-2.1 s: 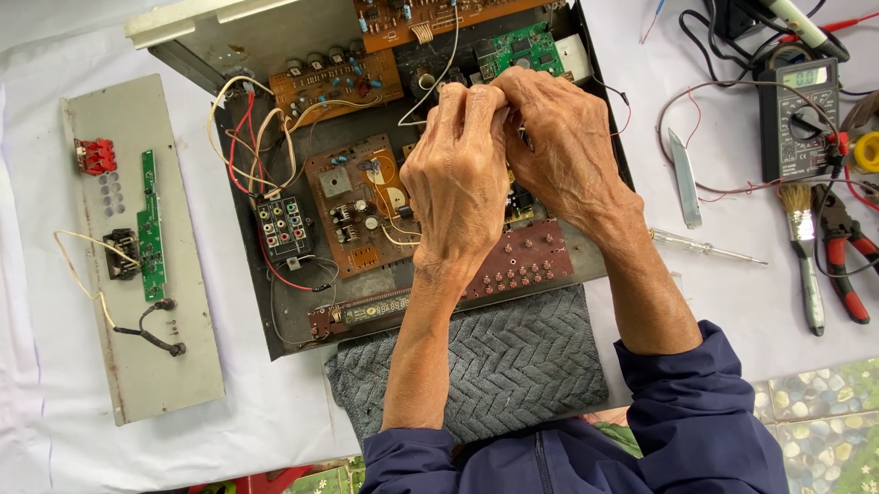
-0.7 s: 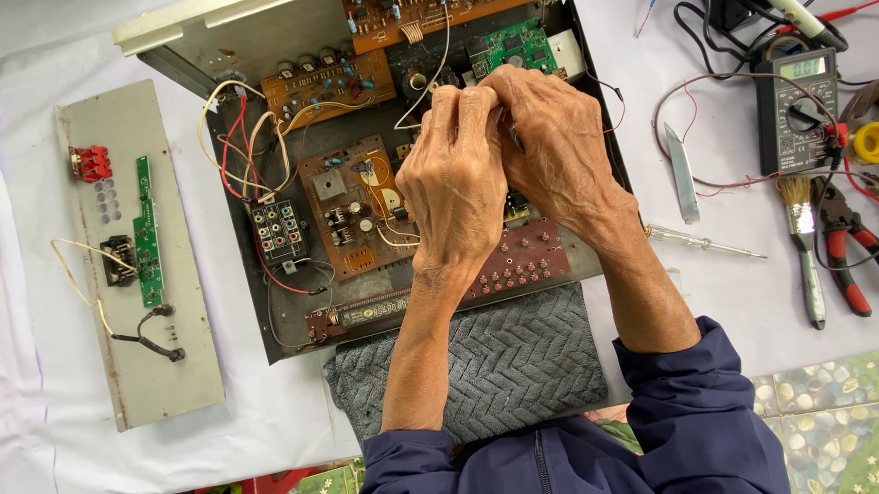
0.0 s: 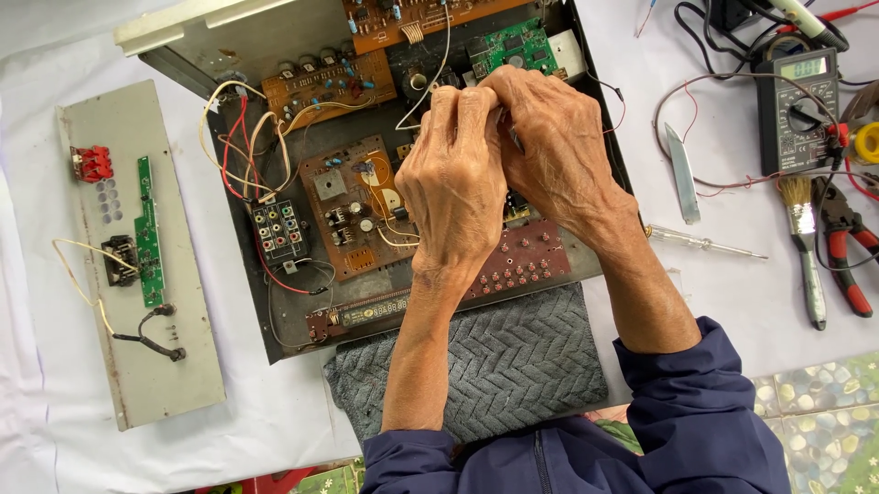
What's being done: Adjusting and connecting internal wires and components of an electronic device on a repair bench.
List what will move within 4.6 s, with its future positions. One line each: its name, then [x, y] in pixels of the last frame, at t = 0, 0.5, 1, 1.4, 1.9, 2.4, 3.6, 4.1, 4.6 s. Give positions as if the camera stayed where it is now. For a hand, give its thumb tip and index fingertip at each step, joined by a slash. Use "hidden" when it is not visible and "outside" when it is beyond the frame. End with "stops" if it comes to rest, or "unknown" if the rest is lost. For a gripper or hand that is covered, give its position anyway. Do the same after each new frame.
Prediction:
thin white wires: [423, 96] [423, 101] [480, 45] [513, 48] [512, 49] [513, 53] [478, 68] stops
left hand: [486, 104]/[490, 109] [486, 105]/[495, 104] [475, 109]/[476, 95] [490, 104]/[483, 102] [485, 108]/[479, 106] [493, 109]/[486, 105] [480, 110]/[483, 113] [478, 108]/[481, 114] [483, 109]/[489, 111]
right hand: [497, 111]/[488, 112] [498, 108]/[494, 110] [491, 113]/[488, 98] [513, 105]/[509, 103] [511, 103]/[512, 105] [515, 104]/[512, 105] [493, 118]/[496, 105] [494, 114]/[495, 106] [497, 109]/[496, 110]

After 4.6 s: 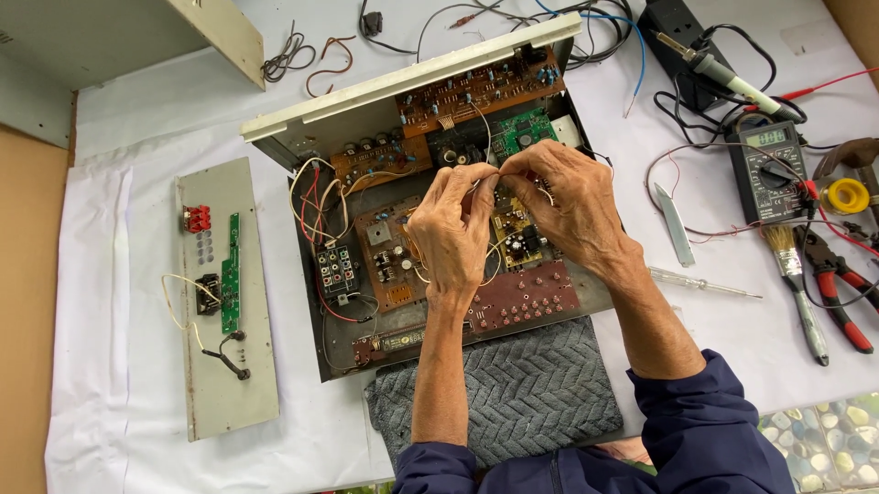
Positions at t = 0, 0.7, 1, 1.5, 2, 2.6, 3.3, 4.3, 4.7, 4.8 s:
thin white wires: [489, 143] [497, 155] [499, 157] [498, 161] [502, 160] [509, 157] [503, 175] stops

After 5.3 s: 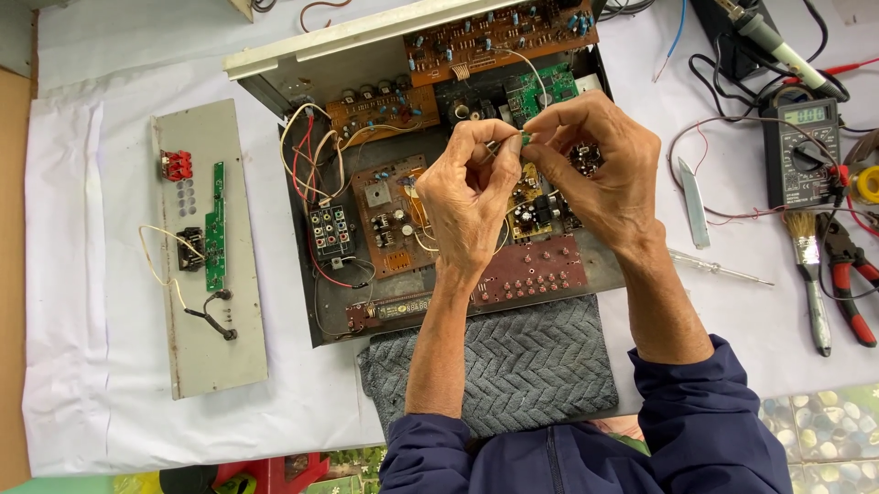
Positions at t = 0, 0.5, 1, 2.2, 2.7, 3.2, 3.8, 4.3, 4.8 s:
left hand: [517, 137]/[515, 139] [524, 141]/[523, 138] [515, 140]/[513, 143] [514, 138]/[520, 136] [517, 138]/[521, 134] [517, 138]/[519, 137] [527, 141]/[527, 133] [513, 138]/[518, 145] [528, 134]/[530, 130]
right hand: [521, 141]/[531, 131] [538, 133]/[540, 134] [521, 141]/[530, 132] [539, 128]/[544, 135] [538, 128]/[541, 133] [547, 123]/[551, 118] [547, 128]/[547, 135] [529, 135]/[540, 119] [535, 125]/[539, 132]

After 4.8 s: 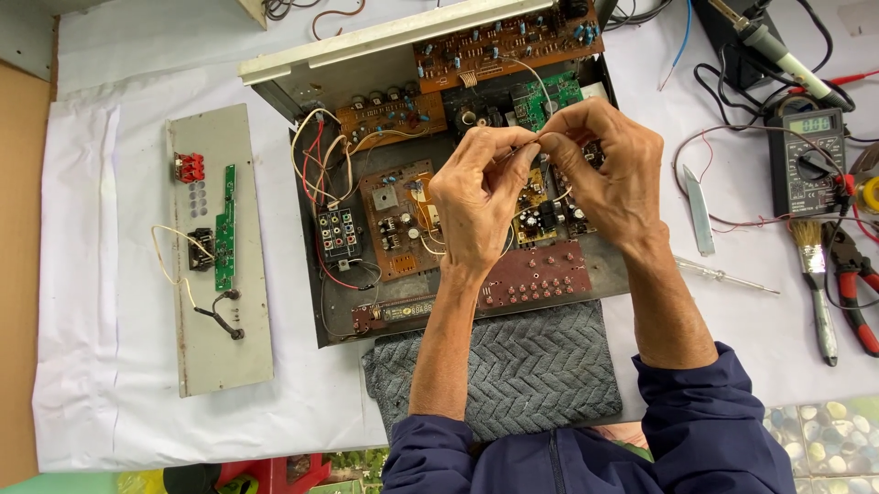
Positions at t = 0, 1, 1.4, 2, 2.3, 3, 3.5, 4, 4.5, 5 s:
left hand: [533, 140]/[536, 135] [530, 147]/[535, 144] [530, 146]/[533, 148] [519, 148]/[523, 148] [529, 144]/[530, 142] [522, 145]/[524, 147] [537, 148]/[538, 136] [524, 142]/[528, 144] [528, 142]/[525, 141] [540, 136]/[546, 129]

